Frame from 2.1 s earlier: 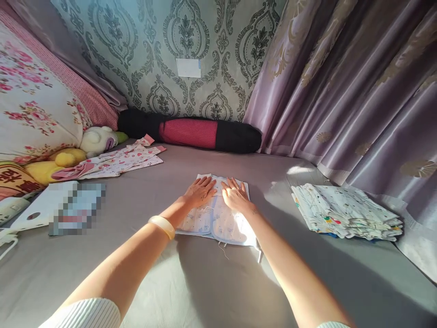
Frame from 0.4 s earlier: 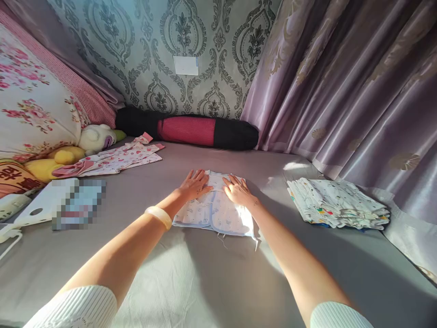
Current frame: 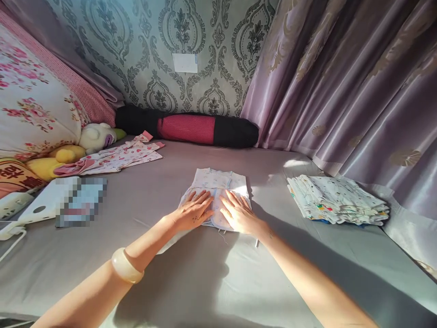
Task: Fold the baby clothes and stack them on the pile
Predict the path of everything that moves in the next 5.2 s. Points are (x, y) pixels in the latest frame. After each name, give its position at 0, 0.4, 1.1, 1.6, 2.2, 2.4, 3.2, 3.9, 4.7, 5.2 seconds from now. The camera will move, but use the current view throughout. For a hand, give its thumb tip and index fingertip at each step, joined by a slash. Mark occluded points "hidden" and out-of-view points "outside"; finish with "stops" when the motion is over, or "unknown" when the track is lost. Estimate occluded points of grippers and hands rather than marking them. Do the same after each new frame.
white baby garment with blue trim: (218, 198) (217, 198) (217, 197) (216, 196) (217, 193) (217, 194) (222, 195) (226, 195) (226, 191) (220, 191)
left hand: (211, 212)/(215, 199) (212, 214)/(215, 200) (211, 227)/(210, 225) (207, 220)/(206, 227) (211, 218)/(217, 211) (208, 216)/(218, 215) unknown
right hand: (223, 209)/(220, 197) (223, 211)/(219, 199) (227, 229)/(229, 232) unknown

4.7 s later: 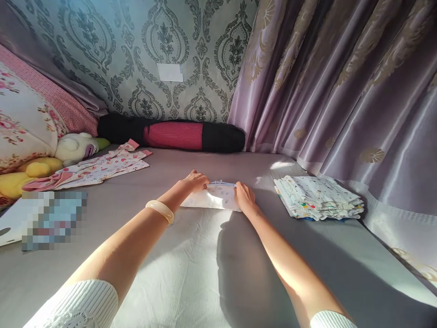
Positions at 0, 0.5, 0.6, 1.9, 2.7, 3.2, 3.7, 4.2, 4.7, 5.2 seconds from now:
left hand: (205, 187)/(206, 189) (196, 181)/(194, 176) (190, 179)/(187, 175) (209, 196)/(210, 188) (200, 191)/(197, 183) (191, 189)/(187, 182) (196, 190)/(193, 183) (196, 191)/(193, 184) (207, 195)/(205, 187) (208, 197)/(206, 189)
right hand: (238, 189)/(235, 189) (238, 189)/(238, 190) (239, 189)/(238, 190) (214, 195)/(211, 187) (221, 192)/(224, 185) (230, 193)/(235, 185) (226, 193)/(229, 185) (226, 193)/(229, 186) (217, 194)/(218, 187) (216, 195)/(218, 188)

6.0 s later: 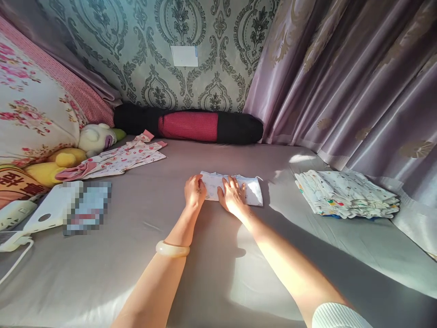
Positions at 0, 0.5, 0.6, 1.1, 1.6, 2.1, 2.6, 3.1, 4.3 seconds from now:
left hand: (200, 181)/(204, 177) (195, 181)/(197, 177) (194, 181)/(197, 177) (192, 181)/(195, 177) (191, 180)/(194, 177) (186, 179)/(189, 176) (185, 179)/(188, 175) (193, 177)/(196, 174) (218, 185)/(218, 181)
right hand: (220, 187)/(223, 179) (211, 186)/(214, 176) (211, 187)/(214, 177) (211, 187)/(214, 177) (202, 183)/(208, 175) (202, 182)/(207, 174) (195, 183)/(199, 174) (201, 181)/(203, 172) (226, 184)/(225, 177)

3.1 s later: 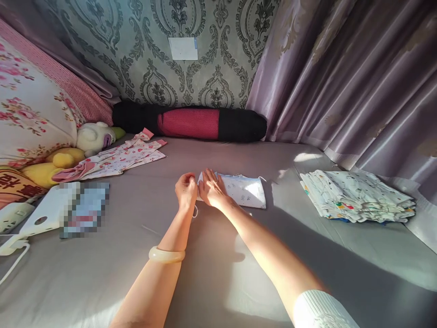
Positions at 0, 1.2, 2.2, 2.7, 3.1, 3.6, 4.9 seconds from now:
left hand: (192, 178)/(195, 175) (218, 186)/(218, 181) (226, 188)/(226, 180) (227, 189)/(228, 181) (223, 185)/(223, 179) (223, 186)/(221, 180) (214, 181)/(211, 174)
right hand: (201, 182)/(203, 173) (227, 186)/(226, 177) (235, 187)/(234, 180) (232, 189)/(229, 180) (238, 187)/(239, 179) (238, 188)/(240, 180) (248, 187)/(252, 178)

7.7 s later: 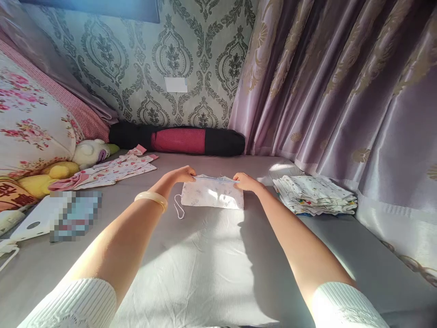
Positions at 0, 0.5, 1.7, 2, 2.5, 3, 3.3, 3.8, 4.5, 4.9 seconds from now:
white baby garment with blue trim: (213, 192) (216, 170) (213, 194) stops
left hand: (194, 181)/(194, 182) (193, 164)/(197, 162) (187, 202)/(194, 202) (209, 189)/(213, 186) (214, 192)/(215, 186) (209, 189)/(211, 183) (209, 190)/(210, 185) (208, 189)/(208, 184) (206, 189)/(204, 184) (202, 187)/(200, 184)
right hand: (236, 186)/(233, 183) (241, 171)/(236, 167) (242, 204)/(232, 204) (220, 191)/(217, 183) (217, 195)/(214, 185) (216, 191)/(213, 184) (213, 193)/(210, 184) (215, 192)/(213, 184) (217, 191)/(217, 185) (221, 189)/(223, 183)

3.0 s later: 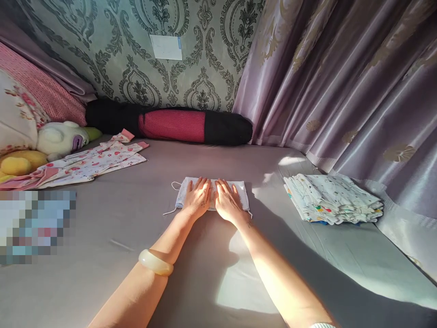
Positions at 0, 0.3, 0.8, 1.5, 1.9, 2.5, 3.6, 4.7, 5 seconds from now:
left hand: (209, 190)/(212, 181) (208, 190)/(210, 183) (207, 189)/(207, 182) (206, 189)/(203, 182) (200, 186)/(198, 181) (199, 187)/(196, 180) (186, 191)/(187, 183) (179, 190)/(183, 188) (180, 190)/(183, 188)
right hand: (217, 192)/(214, 182) (214, 194)/(210, 182) (215, 193)/(214, 182) (218, 192)/(219, 183) (223, 190)/(225, 181) (224, 190)/(227, 182) (231, 189)/(234, 180) (213, 187)/(216, 179) (210, 190)/(213, 181)

